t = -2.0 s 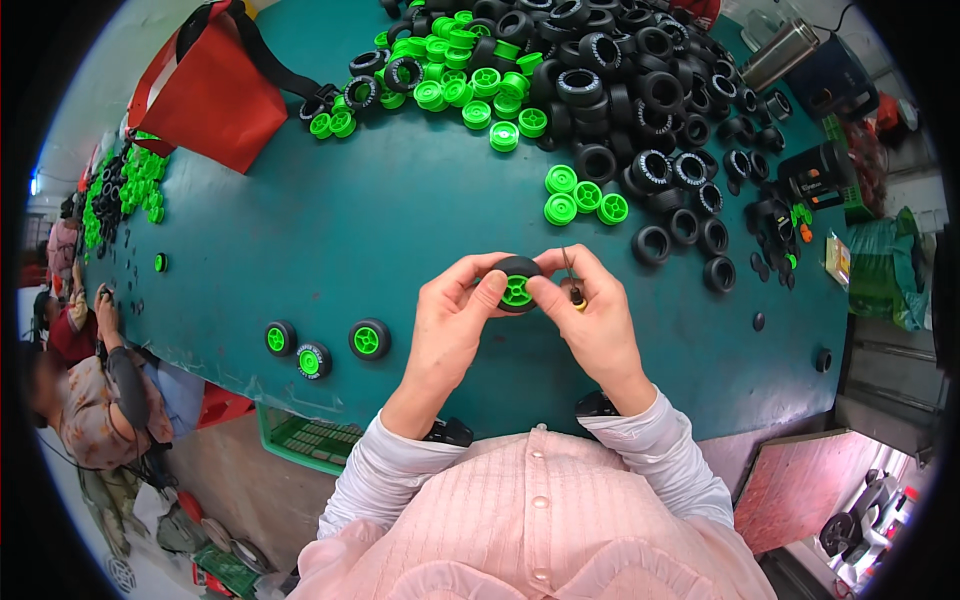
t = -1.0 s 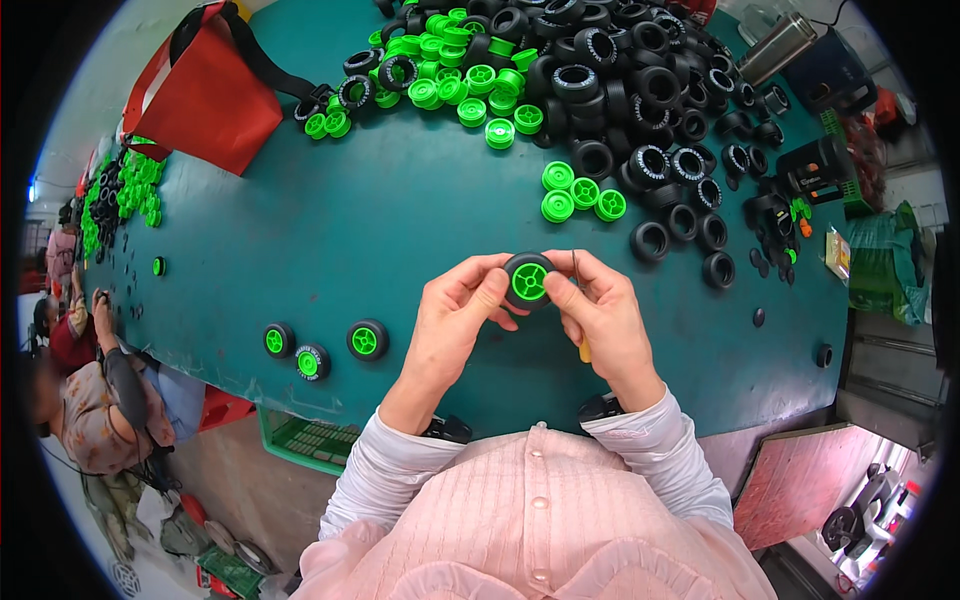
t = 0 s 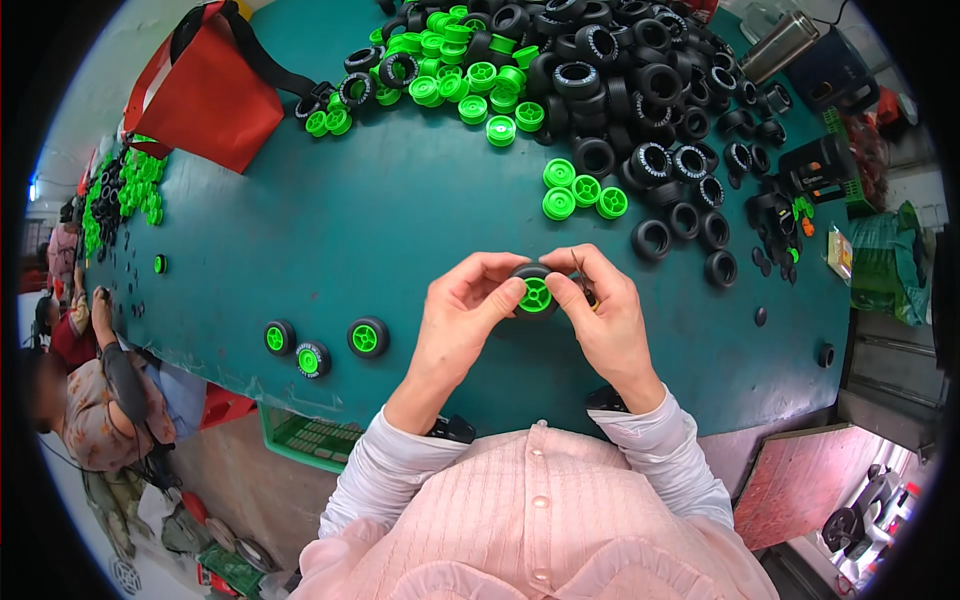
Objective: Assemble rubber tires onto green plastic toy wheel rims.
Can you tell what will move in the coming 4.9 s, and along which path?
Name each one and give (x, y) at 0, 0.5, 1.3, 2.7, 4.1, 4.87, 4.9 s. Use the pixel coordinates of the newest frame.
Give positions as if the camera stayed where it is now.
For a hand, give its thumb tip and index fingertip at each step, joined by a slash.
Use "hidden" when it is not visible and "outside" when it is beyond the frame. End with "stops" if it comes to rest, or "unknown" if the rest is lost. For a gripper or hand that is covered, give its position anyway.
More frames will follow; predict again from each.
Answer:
black toy wheel with green rim: (534, 289) (526, 279) (530, 286) (536, 305) (323, 325) stops
black rubber tire with white lettering: (594, 156) (594, 156) (594, 156) (594, 156) (596, 155) (456, 254) (461, 258)
green plastic wheel rim: (558, 202) (558, 202) (558, 202) (558, 202) hidden (543, 243) (551, 244)
yellow-handled metal pick tool: (590, 295) (579, 294) (587, 330) (599, 317) hidden (595, 276) (597, 282)
left hand: (519, 280)/(523, 263) (506, 263)/(520, 258) (516, 280)/(527, 270) (537, 299)/(542, 280) (573, 182)/(596, 134) (451, 280)/(449, 224) (454, 281)/(454, 228)
right hand: (544, 287)/(552, 260) (538, 278)/(543, 256) (549, 289)/(547, 281) (551, 310)/(561, 292) (601, 261)/(612, 243) (549, 247)/(542, 224) (558, 244)/(546, 229)

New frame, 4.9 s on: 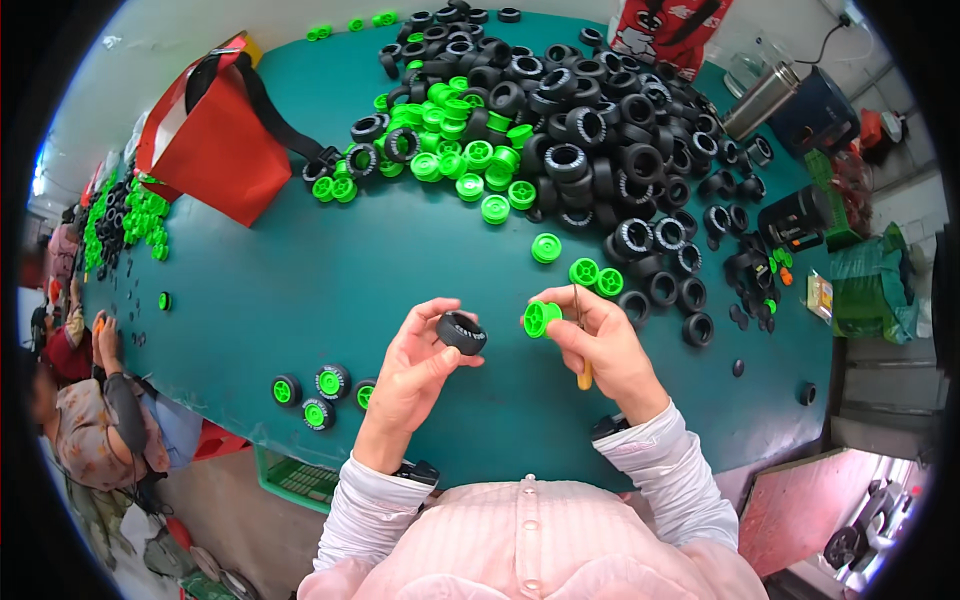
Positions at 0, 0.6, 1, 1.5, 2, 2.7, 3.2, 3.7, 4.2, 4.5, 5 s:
black rubber tire with white lettering: (462, 333) (503, 343) (497, 342) hidden hidden (537, 345) (538, 352) (533, 351) (520, 348) (513, 347) (519, 341)
green plastic wheel rim: (542, 318) (526, 351) (545, 341) (553, 346) (527, 338) (518, 338) (514, 343) (507, 345) hidden hidden hidden
yellow-handled metal pick tool: (582, 352) (571, 368) (582, 369) (620, 384) hidden hidden hidden hidden (576, 369) hidden hidden
left hand: (455, 351)/(455, 301) (504, 349)/(508, 317) (478, 336)/(500, 307) (527, 347)/(538, 329) (516, 341)/(531, 324) (506, 336)/(520, 322) (513, 342)/(523, 325) (511, 343)/(523, 317) (491, 333)/(517, 320) (501, 336)/(504, 308) (508, 345)/(508, 324)
right hand: (548, 320)/(538, 303) (520, 375)/(533, 336) (537, 362)/(545, 320) (538, 361)/(562, 342) (523, 359)/(541, 334) (517, 361)/(533, 326) (510, 377)/(526, 328) (506, 362)/(524, 323) (500, 353)/(518, 334) (501, 343)/(515, 322) (513, 338)/(523, 328)

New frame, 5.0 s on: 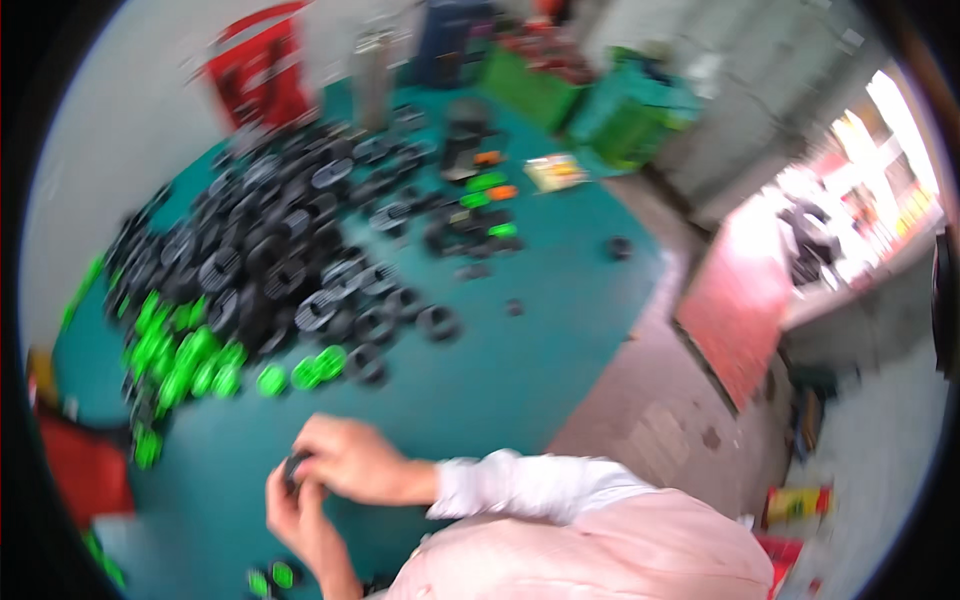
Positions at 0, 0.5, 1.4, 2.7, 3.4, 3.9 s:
yellow-handled metal pick tool: hidden hidden (335, 431) hidden (341, 441) (347, 448)
left hand: (309, 472)/(299, 455) (289, 474)/(291, 458) (303, 468)/(291, 453) stops
right hand: (302, 467)/(306, 453) (312, 471)/(311, 459) (309, 452)/(307, 441) (308, 461)/(309, 448) (319, 469)/(318, 458) (324, 472)/(324, 457)

